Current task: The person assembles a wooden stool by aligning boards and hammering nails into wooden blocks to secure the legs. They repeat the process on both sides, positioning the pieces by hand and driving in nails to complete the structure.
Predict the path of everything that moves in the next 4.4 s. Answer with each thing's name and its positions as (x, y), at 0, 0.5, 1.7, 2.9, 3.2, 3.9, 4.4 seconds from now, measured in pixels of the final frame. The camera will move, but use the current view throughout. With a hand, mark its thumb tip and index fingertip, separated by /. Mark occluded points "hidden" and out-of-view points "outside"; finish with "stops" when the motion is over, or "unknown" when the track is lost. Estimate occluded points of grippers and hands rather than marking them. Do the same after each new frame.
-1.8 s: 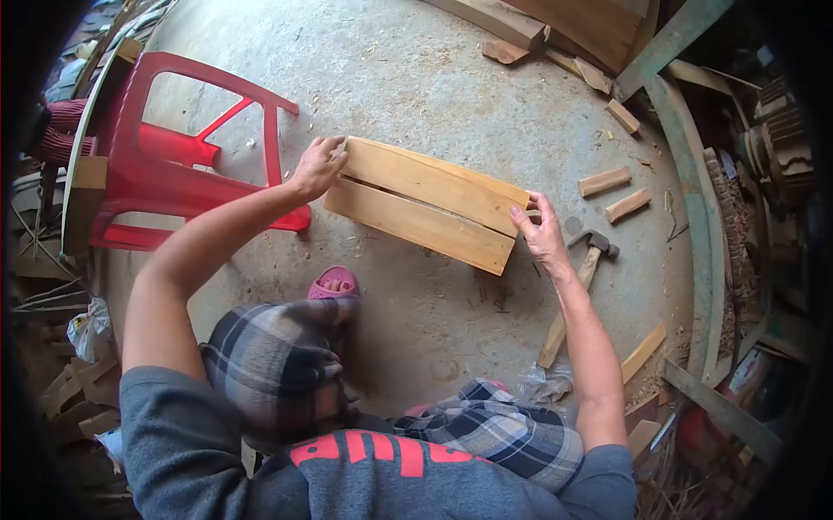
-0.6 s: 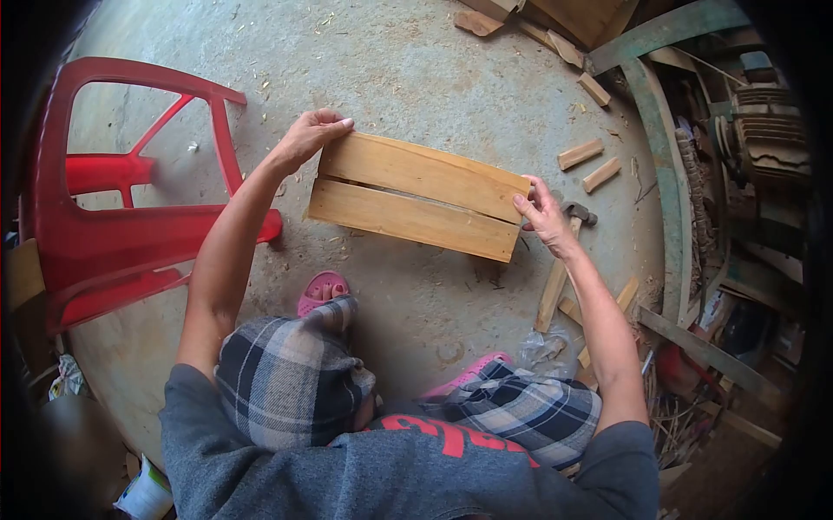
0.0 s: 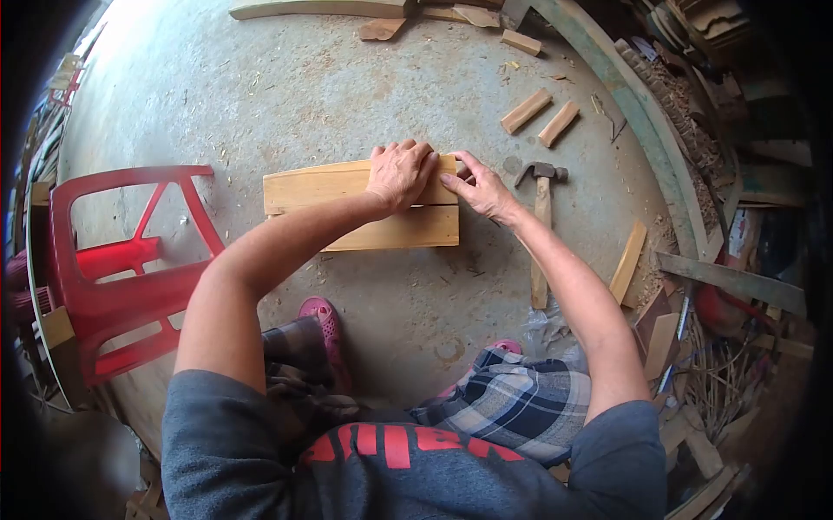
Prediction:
claw hammer with wooden handle: (543, 214) (543, 214) (543, 214) (542, 216) (543, 221) (507, 229) (510, 230)
small metal nail: hidden (492, 218) (463, 203) (449, 191) (447, 192) (450, 194) hidden
left hand: (434, 159)/(426, 159) (441, 158)/(437, 151) (435, 181)/(441, 168) (446, 194)/(441, 190) (444, 197)/(440, 192) (445, 199)/(441, 194) (435, 176)/(438, 160)
right hand: (438, 179)/(445, 158) (492, 216)/(498, 211) (467, 208)/(468, 195) (526, 224)/(551, 219) (527, 232)/(534, 233) (502, 257)/(499, 249) (507, 243)/(502, 243)

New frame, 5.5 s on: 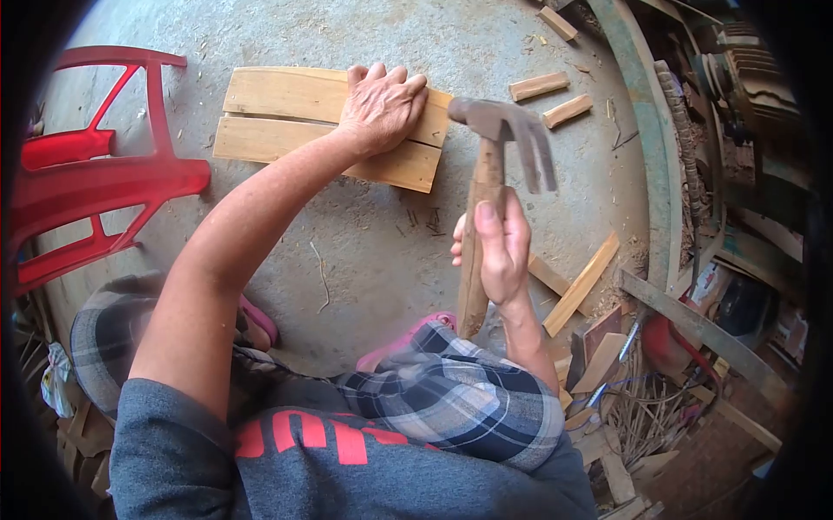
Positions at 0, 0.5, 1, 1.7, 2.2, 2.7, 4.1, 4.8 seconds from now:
claw hammer with wooden handle: (488, 185) (573, 225) (458, 199) (594, 227) (473, 192) (488, 192) (549, 225) (528, 211)
small metal nail: hidden hidden hidden hidden hidden hidden (484, 210) (456, 114)
left hand: (422, 90)/(412, 88) (422, 93)/(411, 94) (427, 93)/(419, 92) (415, 85)/(414, 83) (407, 81)/(412, 71) (408, 83)/(417, 70) (463, 216)/(485, 205) (446, 115)/(457, 106)
right hand: (487, 201)/(469, 202) (526, 254)/(514, 207) (443, 206)/(448, 206) (555, 269)/(533, 217) (455, 201)/(465, 201) (472, 192)/(477, 199) (473, 211)/(467, 211) (510, 208)/(530, 209)

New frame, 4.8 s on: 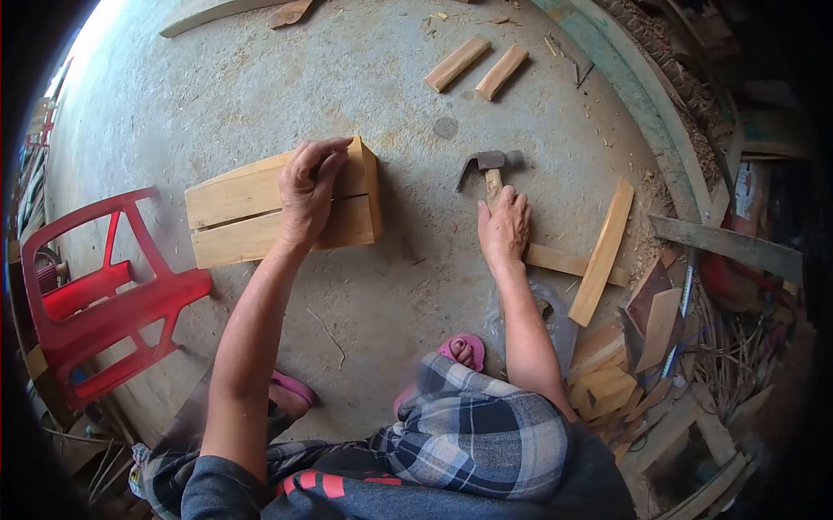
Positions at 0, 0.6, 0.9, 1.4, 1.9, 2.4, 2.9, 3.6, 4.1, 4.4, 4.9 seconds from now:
claw hammer with wooden handle: (496, 201) (473, 221) (449, 218) (358, 198) (363, 194) (388, 203) (358, 174) (410, 185) (439, 198) (487, 202) (485, 212)
left hand: (339, 154)/(345, 140) (340, 155)/(341, 149) (339, 157)/(334, 151) (341, 158)/(335, 155) (340, 155)/(336, 151) (327, 138)/(326, 149) (331, 140)/(330, 152) (330, 133)/(330, 146) (333, 137)/(328, 146) stops
right hand: (481, 205)/(503, 197) (455, 210)/(471, 204) (431, 209)/(442, 195) (347, 210)/(359, 152) (351, 200)/(361, 160) (368, 207)/(382, 161) (333, 190)/(330, 130) (376, 180)/(384, 140) (407, 227)/(430, 224) (409, 259)/(440, 197) (408, 251)/(427, 220)

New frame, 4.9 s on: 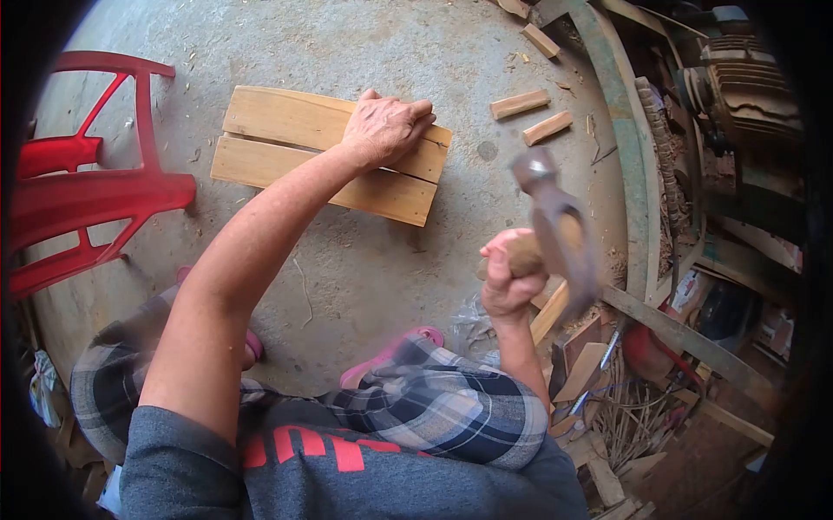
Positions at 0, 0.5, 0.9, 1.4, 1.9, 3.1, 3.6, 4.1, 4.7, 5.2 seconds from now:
small wooden stool: (332, 155) (332, 153) (332, 154) (338, 156) (344, 157) (336, 174) (314, 238) (293, 275) (282, 124) (331, 118)
claw hammer with wooden handle: (544, 242) (482, 197) (477, 200) (485, 197) (514, 209) (487, 221) stops
left hand: (431, 120)/(414, 122) (432, 125)/(416, 127) (432, 128)/(418, 131) (430, 131)/(418, 133) (438, 131)/(423, 132) (405, 121)/(363, 129) (353, 290)/(332, 248) (292, 324)/(302, 314) (259, 35)/(261, 49) (244, 103)/(254, 105)
right hand: (491, 248)/(502, 230) (463, 205)/(483, 198) (460, 210)/(484, 188) (469, 214)/(493, 197) (501, 213)/(506, 219) (429, 199)/(436, 181) (422, 231)/(385, 209) (395, 285)/(362, 237) (422, 228)/(426, 225) (415, 226)/(421, 224)

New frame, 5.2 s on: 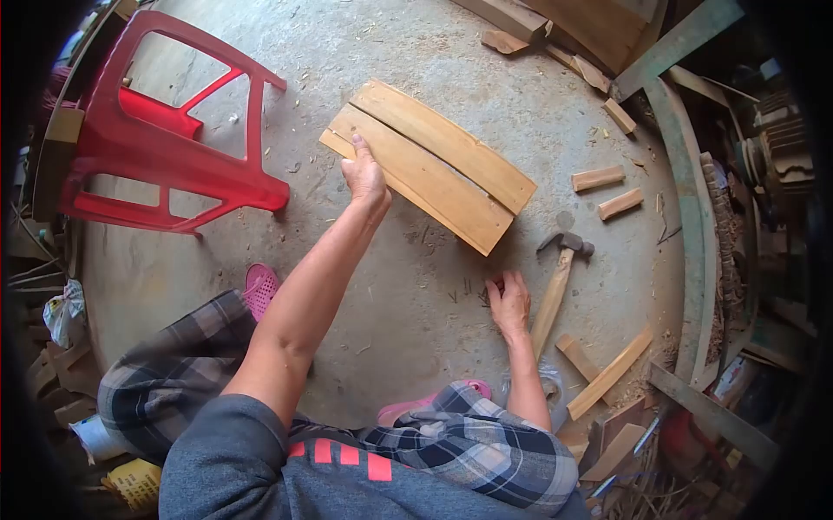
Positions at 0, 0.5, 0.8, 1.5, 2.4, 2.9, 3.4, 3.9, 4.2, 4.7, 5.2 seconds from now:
claw hammer with wooden handle: (557, 285) (557, 285) (557, 285) (557, 285) (556, 291) (525, 290) (542, 284) (533, 285) (568, 278) (583, 271) (535, 284)
small metal nail: hidden hidden (487, 294) (471, 250) (488, 229) (490, 231) (488, 230) (481, 232) stops
left hand: (355, 131)/(362, 136) (472, 219)/(466, 227) (467, 269)/(454, 266) (465, 250)/(468, 246) (478, 225)/(480, 219) (482, 228)/(481, 223) (483, 228)/(481, 223) (480, 180)/(486, 158) (492, 176)/(495, 142) (494, 177)/(499, 145) (475, 259)/(492, 225)
right hand: (489, 281)/(495, 280) (495, 283)/(499, 281) (493, 287)/(495, 282) (538, 302)/(561, 289) (541, 298)/(560, 296) (506, 310)/(520, 300) (506, 317)/(530, 293) (506, 310)/(524, 299) (528, 316)/(545, 292) (532, 313)/(551, 289) (509, 302)/(521, 300)

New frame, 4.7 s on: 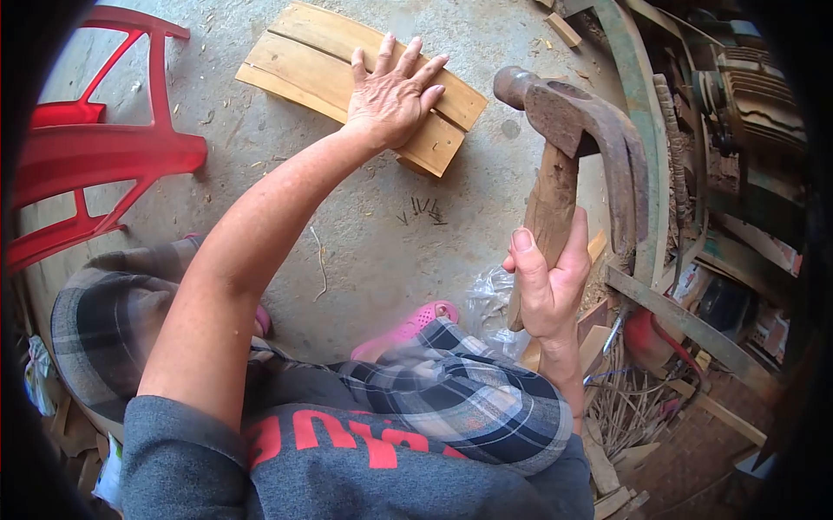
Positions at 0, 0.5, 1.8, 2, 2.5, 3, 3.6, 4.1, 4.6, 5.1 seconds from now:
small wooden stool: (362, 88) (361, 86) (366, 84) (365, 85) (366, 90) (366, 95) (369, 93) (372, 92) (375, 95) (379, 99)
claw hammer with wooden handle: (554, 182) (495, 196) (485, 215) (497, 214) (487, 207) (584, 195) (481, 219) (485, 217) (539, 199) (602, 217)
left hand: (440, 87)/(442, 54) (428, 177)/(443, 139) (429, 175)/(443, 139) (428, 158)/(441, 131) (422, 102)/(438, 77) (420, 104)/(438, 79) unknown
right hand: (518, 232)/(530, 204) (478, 220)/(487, 216) (467, 234)/(483, 221) (476, 234)/(491, 221) (474, 221)/(489, 203) (544, 241)/(549, 209) (485, 236)/(499, 218) (474, 236)/(485, 221) (518, 241)/(533, 201) (554, 262)/(544, 244)

